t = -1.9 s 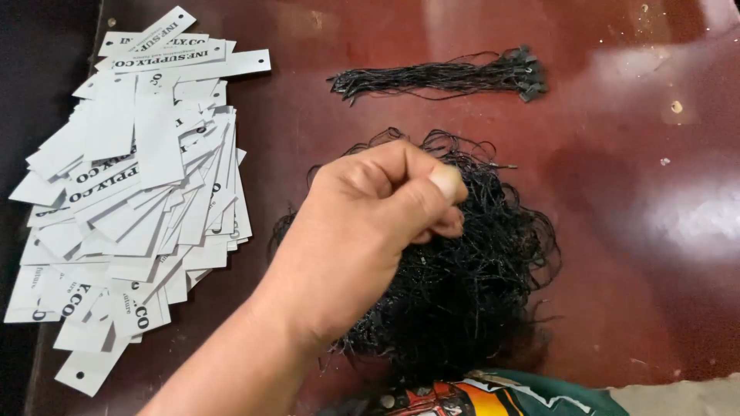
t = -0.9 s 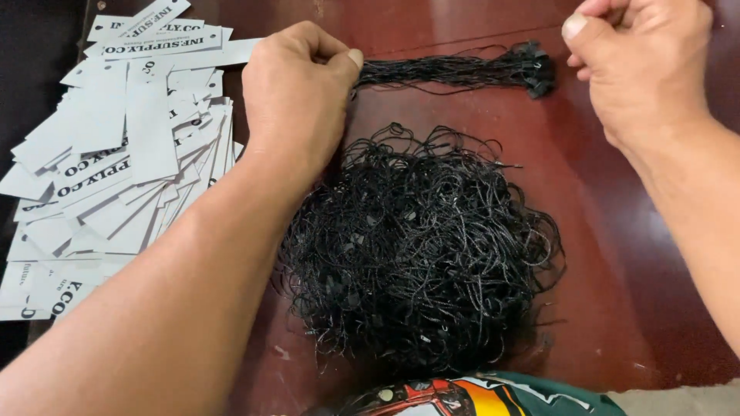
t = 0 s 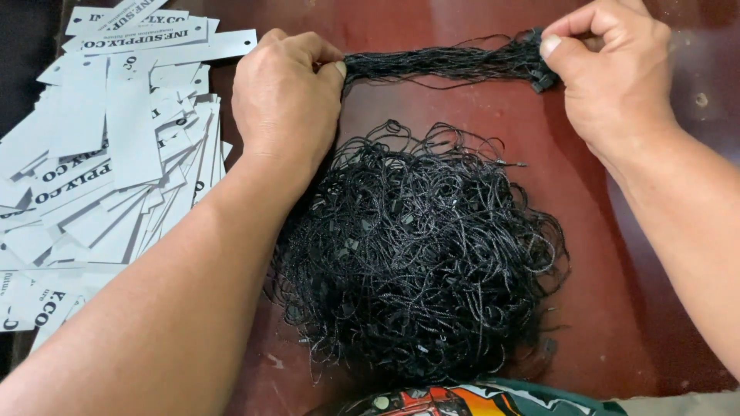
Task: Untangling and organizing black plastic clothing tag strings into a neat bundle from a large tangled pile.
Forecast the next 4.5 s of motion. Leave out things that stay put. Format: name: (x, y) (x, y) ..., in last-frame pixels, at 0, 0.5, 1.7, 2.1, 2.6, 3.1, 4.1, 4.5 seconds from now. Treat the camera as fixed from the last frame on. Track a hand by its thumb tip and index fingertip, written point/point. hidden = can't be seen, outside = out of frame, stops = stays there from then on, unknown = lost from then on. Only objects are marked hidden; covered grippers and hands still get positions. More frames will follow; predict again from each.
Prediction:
left hand: (333, 66)/(340, 67) (333, 66)/(340, 68) (331, 97)/(348, 73) (486, 228)/(464, 205) (484, 236)/(463, 206) (466, 221)/(454, 195) (466, 224)/(455, 199) (465, 224)/(457, 200)
right hand: (556, 44)/(550, 44) (557, 46)/(552, 46) (594, 118)/(586, 106) (520, 249)/(520, 230) (529, 299)/(549, 301) (537, 290)/(545, 293) (543, 290)/(546, 278) (551, 301)/(551, 284)

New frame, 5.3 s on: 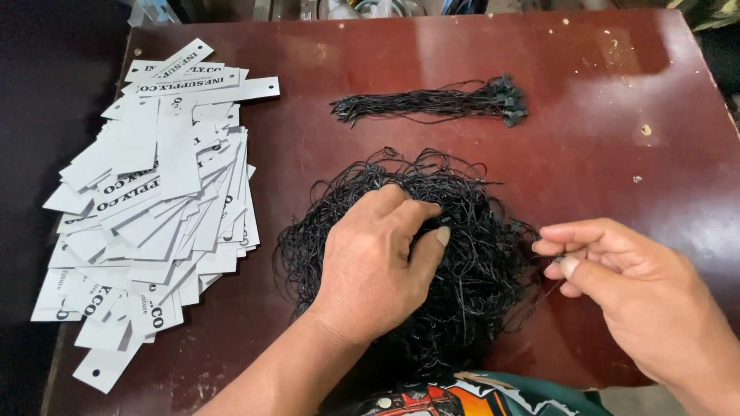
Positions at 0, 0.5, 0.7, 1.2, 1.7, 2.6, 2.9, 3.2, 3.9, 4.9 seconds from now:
single black tag string: (543, 294) (554, 262) (559, 246) (542, 197) (544, 112) (433, 85) (435, 103) (432, 103) (428, 99) hidden
left hand: (442, 230)/(436, 211) (441, 227)/(435, 208) (441, 219)/(431, 198) (590, 255)/(583, 200) (386, 148)/(420, 174) (331, 102)/(340, 108) (335, 112)/(339, 121) (324, 114)/(336, 123) (325, 106)/(334, 113) (387, 135)/(357, 70)
right hand: (567, 263)/(543, 238) (608, 199)/(606, 194) (618, 174)/(600, 151) (588, 165)/(583, 159) unknown

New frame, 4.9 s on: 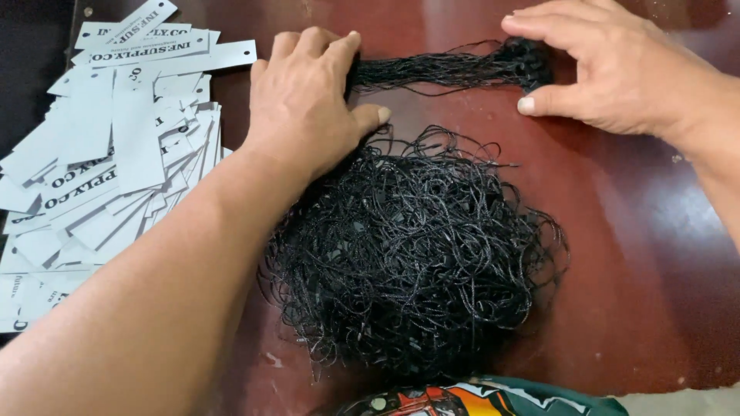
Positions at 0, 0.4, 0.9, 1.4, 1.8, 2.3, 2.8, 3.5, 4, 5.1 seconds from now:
single black tag string: hidden hidden hidden hidden hidden hidden hidden (603, 168) (562, 163) hidden
left hand: (388, 109)/(353, 30) (356, 87)/(348, 63) (341, 71)/(329, 78) (338, 81)/(334, 60) (332, 153)/(355, 105) (413, 224)/(406, 203) (411, 225)/(404, 206) (392, 200)/(379, 221) (451, 223)/(435, 237) (430, 208)/(421, 218)
right hand: (528, 106)/(511, 23) (521, 85)/(498, 57) (523, 70)/(506, 49) (525, 77)/(512, 31) (549, 156)/(546, 156) (533, 260)/(540, 265) (530, 236)/(512, 209) (727, 162)/(687, 160) (628, 153)/(617, 146) (545, 229)/(536, 212)

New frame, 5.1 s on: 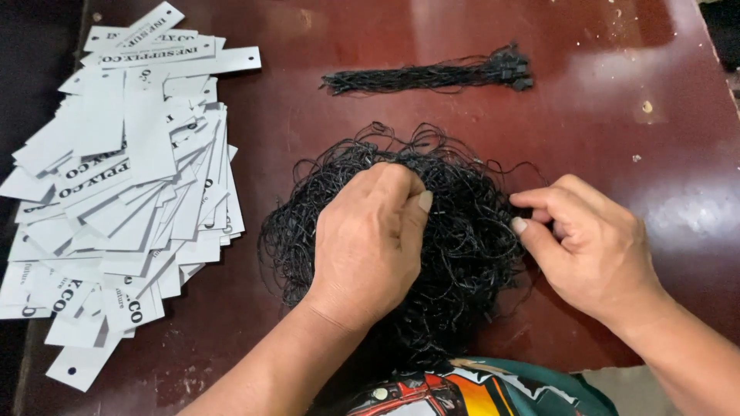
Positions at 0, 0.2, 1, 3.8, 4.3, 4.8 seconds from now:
single black tag string: hidden hidden hidden (632, 122) (458, 57) (430, 113)
left hand: (419, 195)/(411, 204) (419, 196)/(412, 204) (382, 146)/(384, 166) (545, 179)/(548, 203) (346, 58)/(346, 80) (333, 105)/(335, 126)
right hand: (522, 217)/(513, 202) (523, 216)/(515, 202) (560, 198)/(548, 187) (686, 58)/(710, 80) (572, 51)/(563, 45) (534, 108)/(527, 106)

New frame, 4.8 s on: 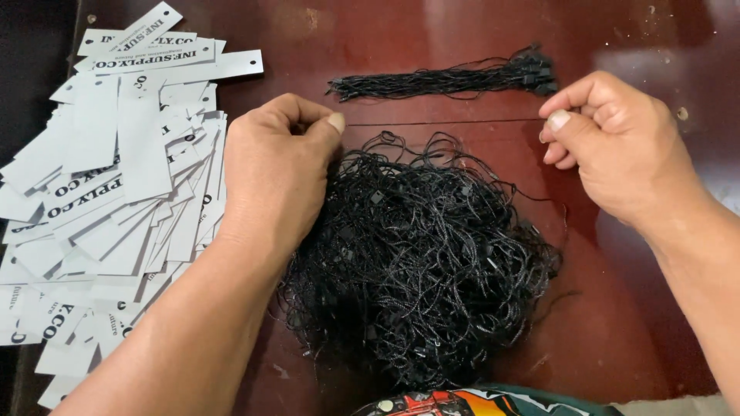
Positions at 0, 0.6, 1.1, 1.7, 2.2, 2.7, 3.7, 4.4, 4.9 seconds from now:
single black tag string: (444, 122) (455, 71) (451, 67) (453, 65) hidden hidden hidden hidden hidden
single black tag string: hidden hidden hidden hidden hidden hidden hidden (570, 163) (487, 194)
left hand: (338, 115)/(341, 138) (341, 65)/(337, 90) (345, 68)/(347, 82) (337, 69)/(342, 74) (477, 231)/(456, 230) (461, 239)/(451, 232) (599, 303)/(525, 147) (504, 250)/(479, 156) (470, 247)/(475, 263)
right hand: (558, 116)/(550, 114) (573, 64)/(571, 66) (561, 58)/(555, 55) (576, 50)/(557, 41) (522, 274)/(528, 277) (541, 264)/(533, 256) (551, 225)/(540, 227) (591, 113)/(577, 103) (517, 136)/(509, 136)

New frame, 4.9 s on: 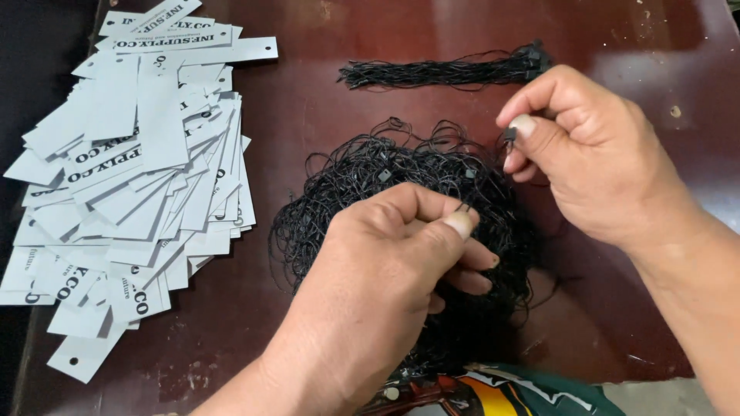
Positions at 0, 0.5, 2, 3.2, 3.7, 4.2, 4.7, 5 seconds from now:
single black tag string: (488, 171) (574, 91) (459, 83) (476, 100) (474, 93) (491, 77) (453, 128) (451, 134)
left hand: (472, 215)/(476, 230) (522, 260)/(517, 277) (357, 73)/(355, 86) (352, 95)/(355, 103) (337, 74)/(332, 92) (340, 51)/(333, 77) (347, 73)/(340, 98) (338, 94)/(335, 119)
right hand: (517, 120)/(510, 120) (610, 44)/(611, 42) (564, 73)/(565, 64) (594, 104)/(612, 96) (601, 102)/(606, 98) (635, 76)/(631, 76) (572, 136)/(572, 140) (552, 129)/(558, 107)

